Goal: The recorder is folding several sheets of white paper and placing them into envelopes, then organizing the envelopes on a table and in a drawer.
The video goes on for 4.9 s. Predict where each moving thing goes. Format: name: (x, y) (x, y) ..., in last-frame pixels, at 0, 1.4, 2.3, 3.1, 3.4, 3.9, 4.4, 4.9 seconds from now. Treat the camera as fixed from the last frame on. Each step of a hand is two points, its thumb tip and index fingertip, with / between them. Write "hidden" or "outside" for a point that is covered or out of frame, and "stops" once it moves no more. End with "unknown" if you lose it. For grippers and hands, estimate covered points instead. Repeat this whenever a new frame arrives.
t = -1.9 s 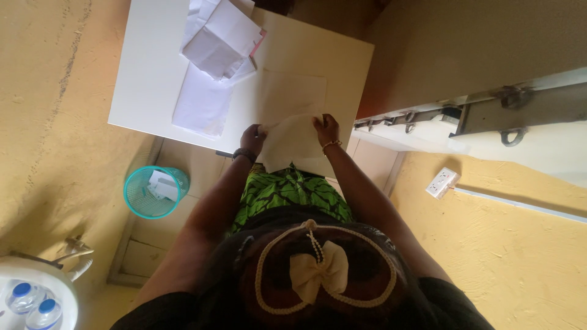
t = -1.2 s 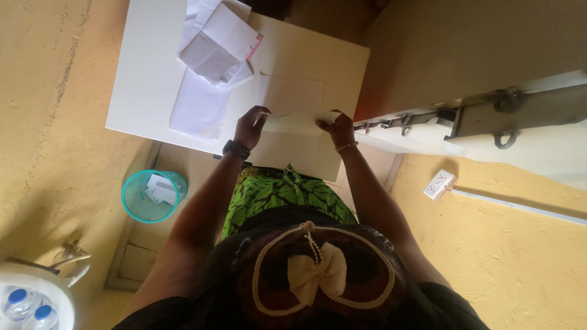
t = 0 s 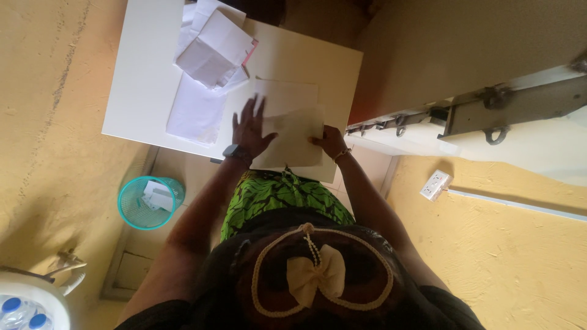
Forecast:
white paper sheets: (293, 139) (279, 153) (256, 143) (293, 140) (288, 138) (290, 129) (289, 139) (290, 138)
left hand: (276, 134)/(262, 99) (282, 129)/(285, 130) (241, 117)/(240, 118) (262, 118)/(264, 118) (266, 121)/(273, 119) (274, 129)/(268, 118) (274, 133)/(277, 128) (281, 136)/(280, 131)
right hand: (308, 139)/(310, 131) (292, 138)/(292, 139) (310, 144)/(313, 143) (309, 132)/(315, 128) (303, 134)/(307, 132) (304, 133)/(314, 121) (304, 135)/(308, 130) (299, 133)/(306, 118)

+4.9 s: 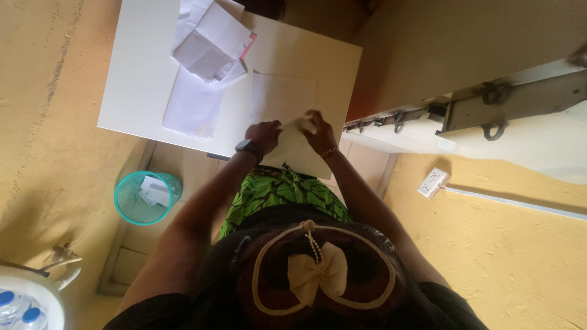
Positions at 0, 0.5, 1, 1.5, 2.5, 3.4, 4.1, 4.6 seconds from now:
white paper sheets: (290, 134) (290, 130) (295, 144) (293, 143) (295, 146) (292, 146) (295, 146) (273, 143)
left hand: (281, 131)/(280, 127) (291, 128)/(288, 118) (290, 127)/(289, 122) (286, 118)/(287, 118) (288, 127)/(291, 128) (290, 132)/(290, 133) (295, 123)/(297, 124) (268, 102)/(265, 108)
right hand: (299, 129)/(307, 114) (292, 141)/(296, 123) (299, 133)/(303, 129) (296, 126)/(290, 121) (290, 130)/(302, 134) (291, 136)/(300, 136) (296, 133)/(300, 133) (277, 155)/(278, 151)

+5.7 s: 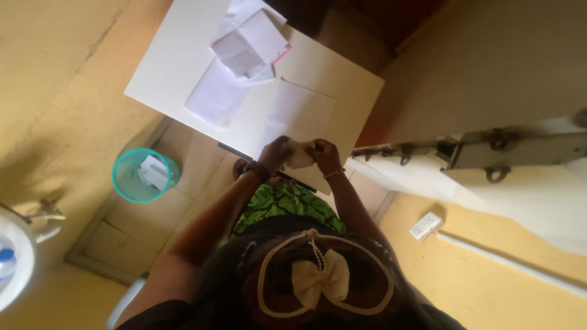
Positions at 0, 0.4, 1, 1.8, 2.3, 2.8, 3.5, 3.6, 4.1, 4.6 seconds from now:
white paper sheets: (299, 154) (264, 172) (167, 213) (90, 200) hidden hidden hidden hidden hidden hidden
left hand: (291, 148)/(289, 140) (255, 172)/(251, 165) (153, 229)/(156, 223) (83, 212)/(94, 209) (80, 186)/(95, 178) (166, 156)/(180, 154) (262, 172)/(270, 153) (262, 166)/(269, 152) (256, 172)/(266, 157) (259, 178)/(267, 159)
right hand: (304, 147)/(307, 147) (271, 167)/(271, 161) (172, 202)/(172, 198) (107, 191)/(117, 185) (113, 179)/(114, 181) (203, 156)/(203, 154) (272, 180)/(272, 151) (272, 179)/(272, 155) (273, 180)/(275, 162) (281, 171)/(280, 165)

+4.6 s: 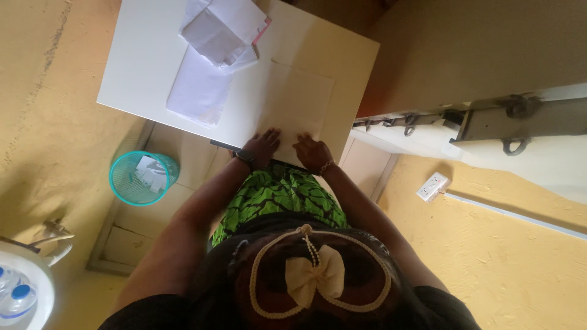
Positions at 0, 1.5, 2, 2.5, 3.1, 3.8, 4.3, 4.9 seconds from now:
white paper sheet: (297, 104) (297, 104) (296, 109) (294, 110) (294, 124) (298, 130) (299, 129) (285, 135)
left hand: (274, 161)/(280, 139) (275, 161)/(281, 143) (274, 154)/(273, 150) (279, 152)/(280, 145) (250, 124)/(257, 122) (265, 127)/(260, 125) (269, 126)/(264, 114) (271, 108)/(283, 107)
right hand: (297, 150)/(295, 144) (318, 157)/(315, 143) (291, 159)/(292, 152) (289, 154)/(294, 151) (302, 154)/(292, 153) (302, 163)/(294, 163) (289, 175)/(274, 162) (295, 116)/(295, 109)

